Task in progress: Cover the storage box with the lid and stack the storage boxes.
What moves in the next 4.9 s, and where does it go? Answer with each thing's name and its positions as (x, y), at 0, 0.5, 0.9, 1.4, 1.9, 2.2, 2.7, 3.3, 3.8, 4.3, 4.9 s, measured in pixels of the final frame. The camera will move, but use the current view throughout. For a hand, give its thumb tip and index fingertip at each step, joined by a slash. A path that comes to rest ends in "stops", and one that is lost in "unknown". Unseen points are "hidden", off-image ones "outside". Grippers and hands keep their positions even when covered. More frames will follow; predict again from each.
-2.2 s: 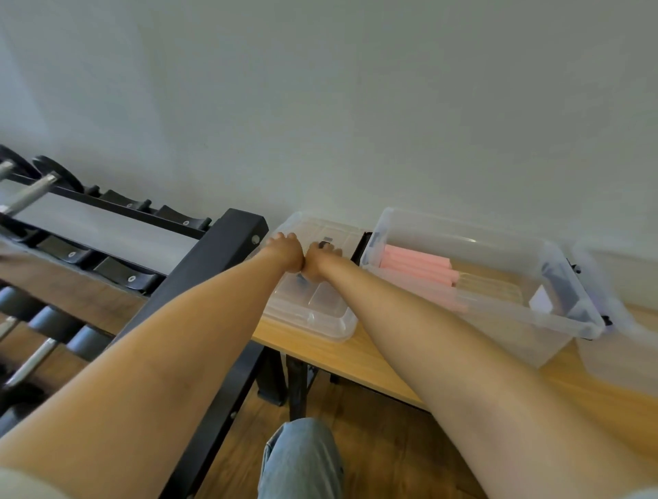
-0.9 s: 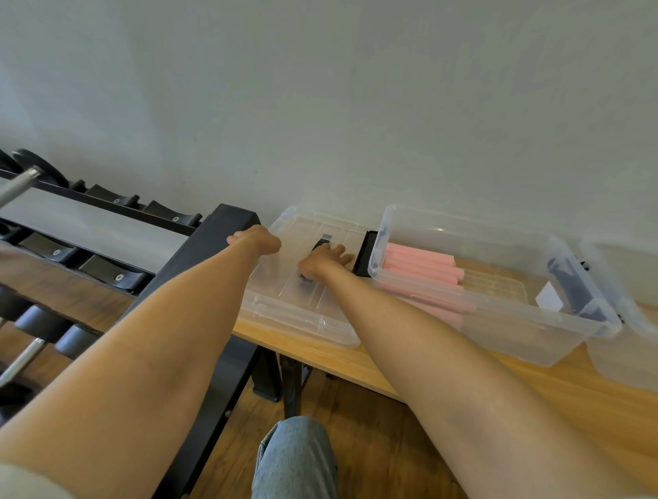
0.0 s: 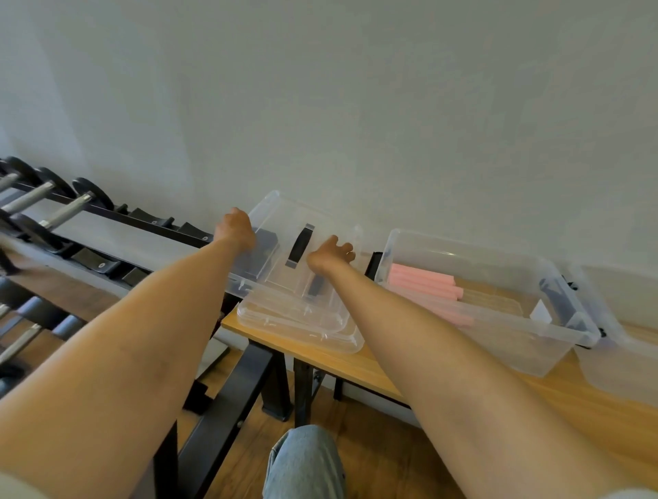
clear plastic lid with black handle: (298, 257) (319, 246) (376, 264) (438, 268) (477, 272) (467, 275) (465, 279) (452, 276) stops
left hand: (242, 232)/(233, 220) (269, 205)/(267, 199) (337, 205)/(342, 207) (403, 204)/(403, 196) (395, 233)/(387, 231) (384, 242)/(382, 242) (388, 245)/(382, 245) (374, 242)/(365, 244) (386, 243)/(367, 254) (385, 242)/(361, 237) (375, 241)/(365, 247)
right hand: (316, 261)/(335, 241) (368, 217)/(383, 196) (440, 224)/(449, 231) (530, 236)/(532, 248) (584, 275)/(579, 279) (567, 269)/(568, 280) (568, 277)/(566, 284) (551, 274)/(552, 278) (545, 267)/(550, 285) (538, 270)/(549, 286) (542, 264)/(551, 295)

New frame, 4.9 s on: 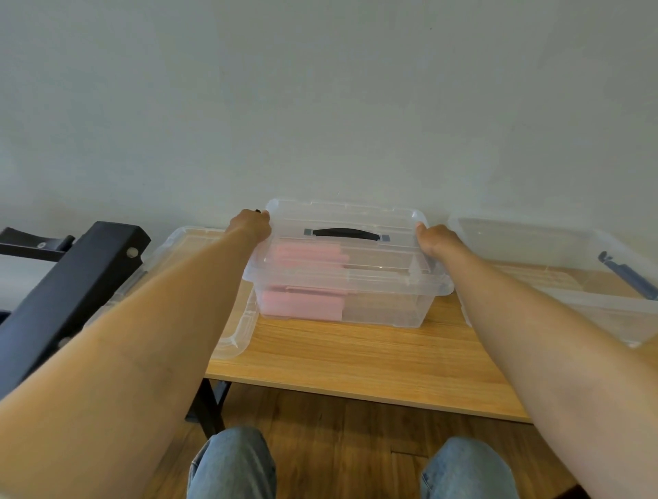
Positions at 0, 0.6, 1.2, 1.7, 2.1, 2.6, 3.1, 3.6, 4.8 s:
right hand: (421, 221)/(434, 248) (422, 223)/(433, 250) (435, 212)/(433, 234) (433, 203)/(435, 227) (446, 192)/(423, 218) (428, 221)/(429, 235) (408, 215)/(421, 237) (421, 230)/(430, 241) (429, 225)/(429, 245)

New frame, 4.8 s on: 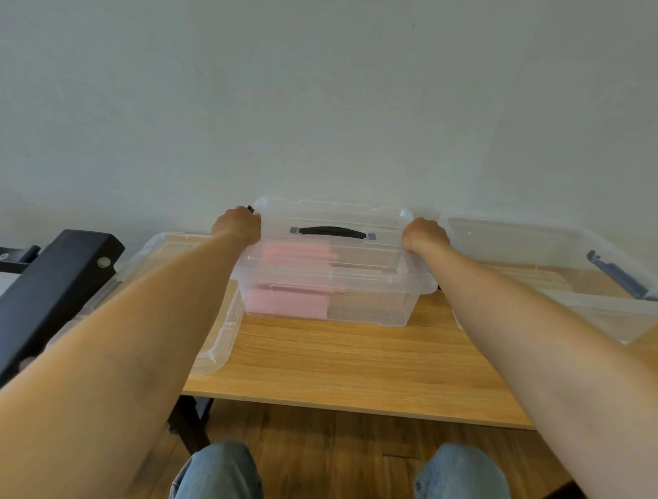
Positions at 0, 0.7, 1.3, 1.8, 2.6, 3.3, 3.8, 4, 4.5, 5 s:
clear plastic lid with black handle: (164, 262) (164, 262) (164, 262) (185, 297) (182, 294) (109, 242) (175, 204) (244, 209) (391, 223) (504, 239)
left hand: (251, 216)/(242, 227) (255, 191)/(230, 195) (173, 254)/(164, 244) (170, 308)/(124, 276) (108, 282)/(93, 275) (31, 167)/(10, 172) (78, 112)/(89, 101) (180, 121)/(188, 121) (375, 140)/(349, 134) (425, 183)/(389, 178)
right hand: (416, 227)/(416, 247) (379, 199)/(396, 192) (207, 232)/(211, 220) (201, 313)/(212, 287) (228, 303)/(221, 277) (179, 229)/(187, 218) (273, 150)/(295, 139) (334, 160)/(359, 150) (503, 190)/(495, 195) (611, 209)/(617, 227)

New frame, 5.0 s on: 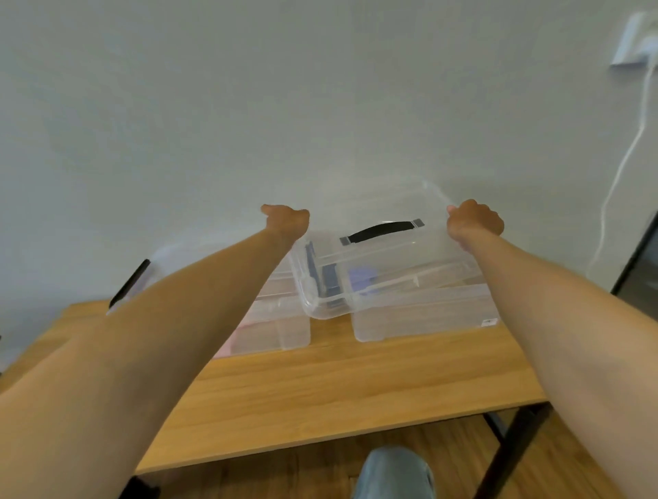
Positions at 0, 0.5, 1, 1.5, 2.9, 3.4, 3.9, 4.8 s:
clear plastic lid with black handle: (382, 248) (422, 254) (425, 265) (417, 273) (381, 275) (390, 276) stops
left hand: (298, 212)/(269, 212) (345, 240)/(329, 229) (344, 260)/(333, 255) (336, 262)/(330, 259) (295, 270)/(290, 267) (311, 263)/(288, 263) (313, 260)/(295, 271) (308, 271)/(312, 276)
right hand: (455, 207)/(466, 220) (496, 227)/(503, 240) (486, 244)/(502, 252) (484, 250)/(498, 262) (443, 247)/(466, 263) (457, 249)/(475, 267) (459, 248)/(473, 264) (473, 267)/(465, 264)

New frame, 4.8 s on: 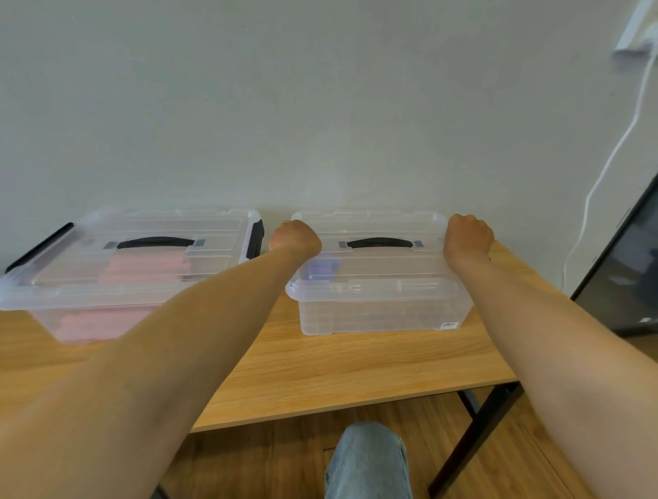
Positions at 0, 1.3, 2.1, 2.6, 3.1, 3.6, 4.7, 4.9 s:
clear plastic lid with black handle: (379, 253) (379, 253) (374, 208) (263, 158) (128, 173) (120, 183) stops
clear storage box with pink items: (144, 291) (144, 291) (144, 291) (144, 291) (144, 291) (144, 291) (144, 291) (148, 304)
clear storage box with blue item: (380, 289) (380, 290) (372, 252) (260, 211) (130, 229) (126, 235) stops
left hand: (296, 243)/(301, 248) (302, 249)/(297, 258) (276, 195)/(273, 198) (143, 146)/(137, 157) outside (5, 172)/outside outside/(15, 225) outside/(14, 246)
right hand: (463, 248)/(457, 245) (457, 240)/(465, 253) (471, 205)/(477, 215) (369, 162)/(379, 170) (249, 170)/(258, 176) (227, 177)/(237, 186) (266, 206)/(248, 226) (229, 252)/(219, 261)

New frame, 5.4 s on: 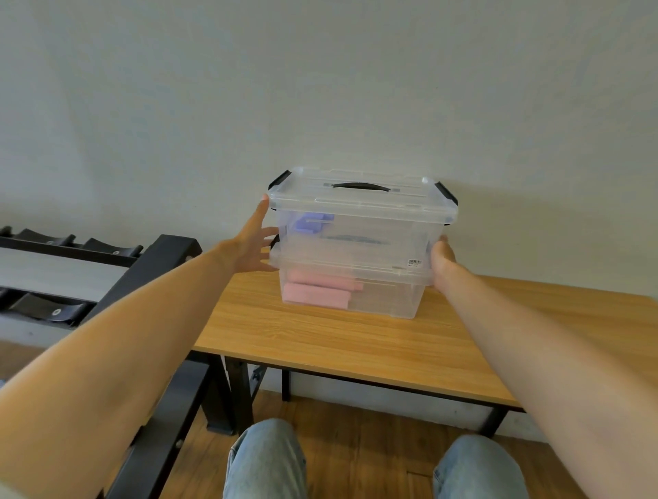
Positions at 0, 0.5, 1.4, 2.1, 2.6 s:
clear plastic lid with black handle: (353, 251) (351, 251) (290, 245) (258, 240) (254, 239)
clear plastic lid with black handle: (361, 193) (359, 192) (292, 188) (259, 183) (257, 183)
clear storage box with pink items: (351, 281) (350, 280) (292, 275) (264, 271) (260, 270)
clear storage box with blue item: (357, 228) (355, 227) (291, 222) (259, 218) (256, 217)
left hand: (268, 197)/(289, 233) (295, 243)/(290, 235) (241, 243)/(217, 233) (211, 236)/(184, 228) (207, 235)/(176, 225)
right hand: (443, 235)/(421, 247) (452, 219)/(430, 239) (345, 220)/(364, 238) (291, 232)/(327, 230) (285, 247)/(326, 231)

